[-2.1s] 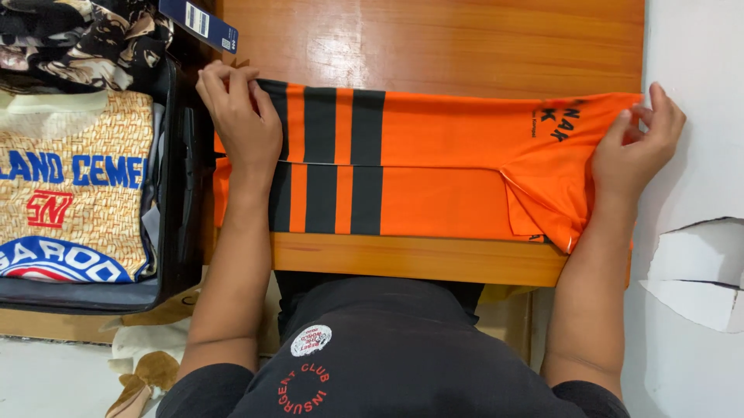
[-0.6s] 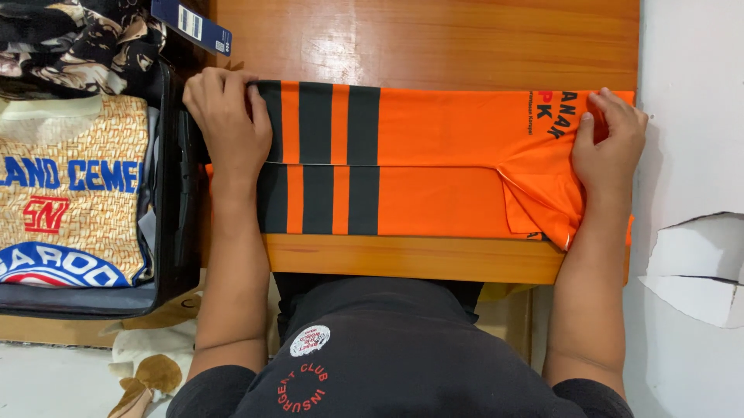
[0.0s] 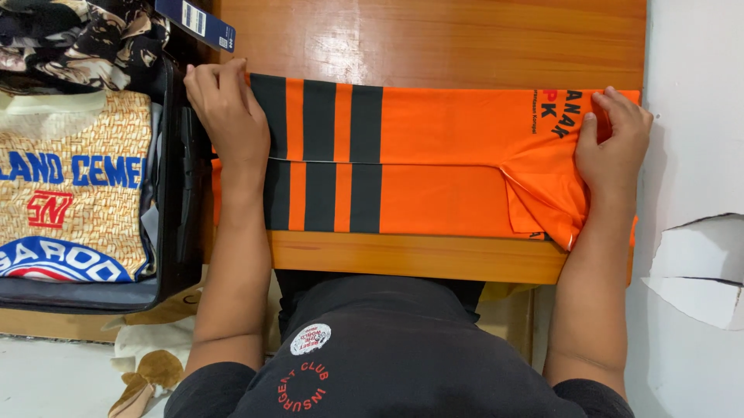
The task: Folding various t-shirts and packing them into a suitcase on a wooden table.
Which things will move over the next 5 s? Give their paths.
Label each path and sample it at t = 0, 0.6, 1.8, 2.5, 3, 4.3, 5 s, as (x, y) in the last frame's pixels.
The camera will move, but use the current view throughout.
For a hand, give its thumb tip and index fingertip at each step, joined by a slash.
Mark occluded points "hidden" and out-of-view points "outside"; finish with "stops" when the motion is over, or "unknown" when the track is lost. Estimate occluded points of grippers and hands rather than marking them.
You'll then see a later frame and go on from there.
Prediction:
left hand: (241, 79)/(243, 62) (251, 74)/(249, 64) (344, 124)/(342, 115) (558, 213)/(559, 202) (553, 210)/(559, 197) (526, 106)/(531, 104) (534, 150)/(541, 130)
right hand: (593, 119)/(594, 102) (592, 119)/(594, 100) (618, 118)/(623, 98) (649, 114)/(612, 115) (659, 131)/(591, 127) (613, 147)/(633, 92) (619, 129)/(628, 105)

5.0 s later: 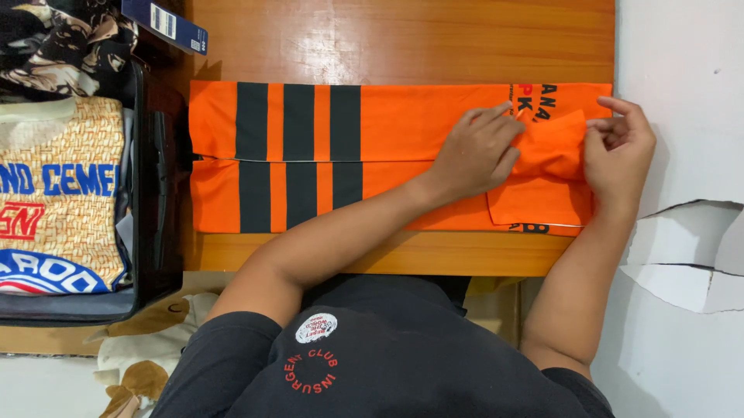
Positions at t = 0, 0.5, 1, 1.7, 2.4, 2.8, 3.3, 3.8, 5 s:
orange t-shirt with black stripes: (405, 159) (404, 158) (408, 152) (408, 152) (408, 152) (408, 152) (408, 152) (426, 157) (462, 161)
left hand: (514, 148)/(520, 129) (504, 148)/(509, 96) (522, 156)/(531, 110) (540, 351)/(528, 325) outside/(443, 417) outside/(416, 397) (409, 235)/(412, 231) (246, 172)/(221, 164) (337, 161)/(348, 121)
right hand: (594, 127)/(600, 104) (595, 121)/(588, 102) (580, 122)/(588, 102) (598, 121)/(594, 102) (601, 122)/(598, 105) (597, 120)/(597, 108) (561, 127)/(571, 110) (537, 141)/(554, 102) (537, 143)/(558, 107)

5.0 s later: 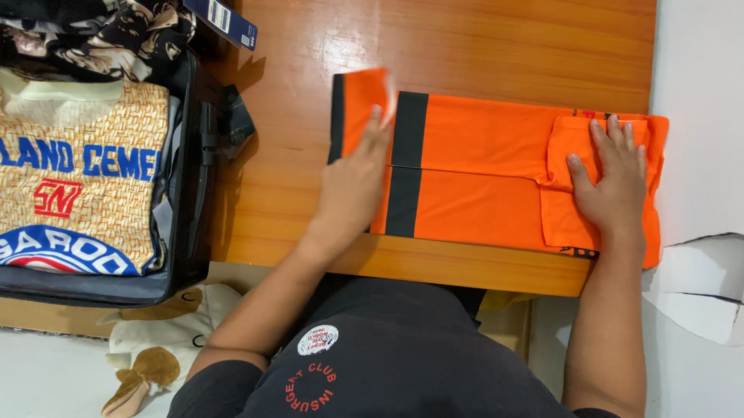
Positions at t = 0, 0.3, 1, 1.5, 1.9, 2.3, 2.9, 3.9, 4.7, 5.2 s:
left hand: (368, 165)/(382, 126) (394, 177)/(408, 128) (403, 178)/(411, 157) (356, 206)/(332, 199) (345, 231)/(338, 215) (343, 231)/(341, 217) (345, 232)/(344, 220) (346, 156)/(326, 164) (383, 93)/(381, 51) (360, 73)/(371, 51)
right hand: (570, 158)/(594, 122) (568, 160)/(591, 124) (570, 159)/(593, 123) (489, 179)/(496, 180) (419, 175)/(428, 177) (423, 171)/(433, 175) (424, 157)/(432, 159) (392, 221)/(390, 193) (373, 142)/(391, 95) (352, 171)/(386, 95)

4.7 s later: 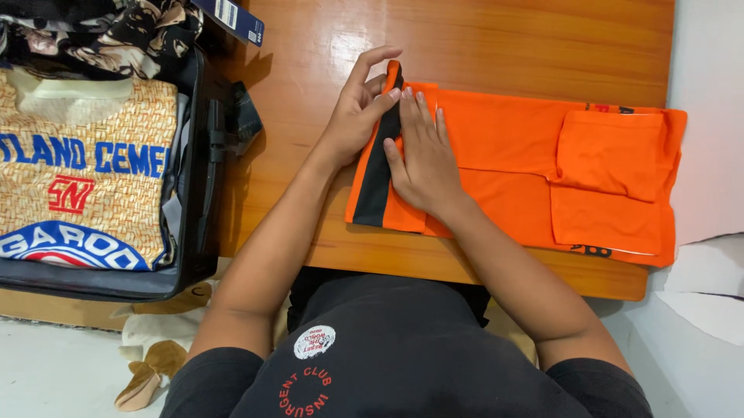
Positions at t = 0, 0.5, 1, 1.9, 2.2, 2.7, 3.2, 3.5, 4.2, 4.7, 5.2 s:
orange t-shirt with black stripes: (517, 172) (513, 174) (511, 173) (524, 178) (524, 177) (520, 173) (500, 173) (501, 174) (505, 173) (415, 163) (442, 160)
left hand: (400, 92)/(399, 50) (376, 72)/(388, 50) (371, 66)/(390, 50) (395, 96)/(409, 86) (395, 87)/(408, 78) (382, 77)/(394, 67) (369, 63)/(372, 57) (385, 70)/(380, 69) (391, 74)/(386, 74) (339, 68)/(337, 65) (499, 63)/(494, 44)
right hand: (387, 142)/(406, 95) (366, 171)/(402, 95) (368, 172)/(402, 95) (393, 165)/(408, 137) (397, 160)/(414, 157) (394, 168)/(387, 153) (390, 171)/(404, 154) (404, 159)/(400, 137) (389, 159)/(387, 171) (354, 168)/(332, 170) (506, 211)/(509, 184)

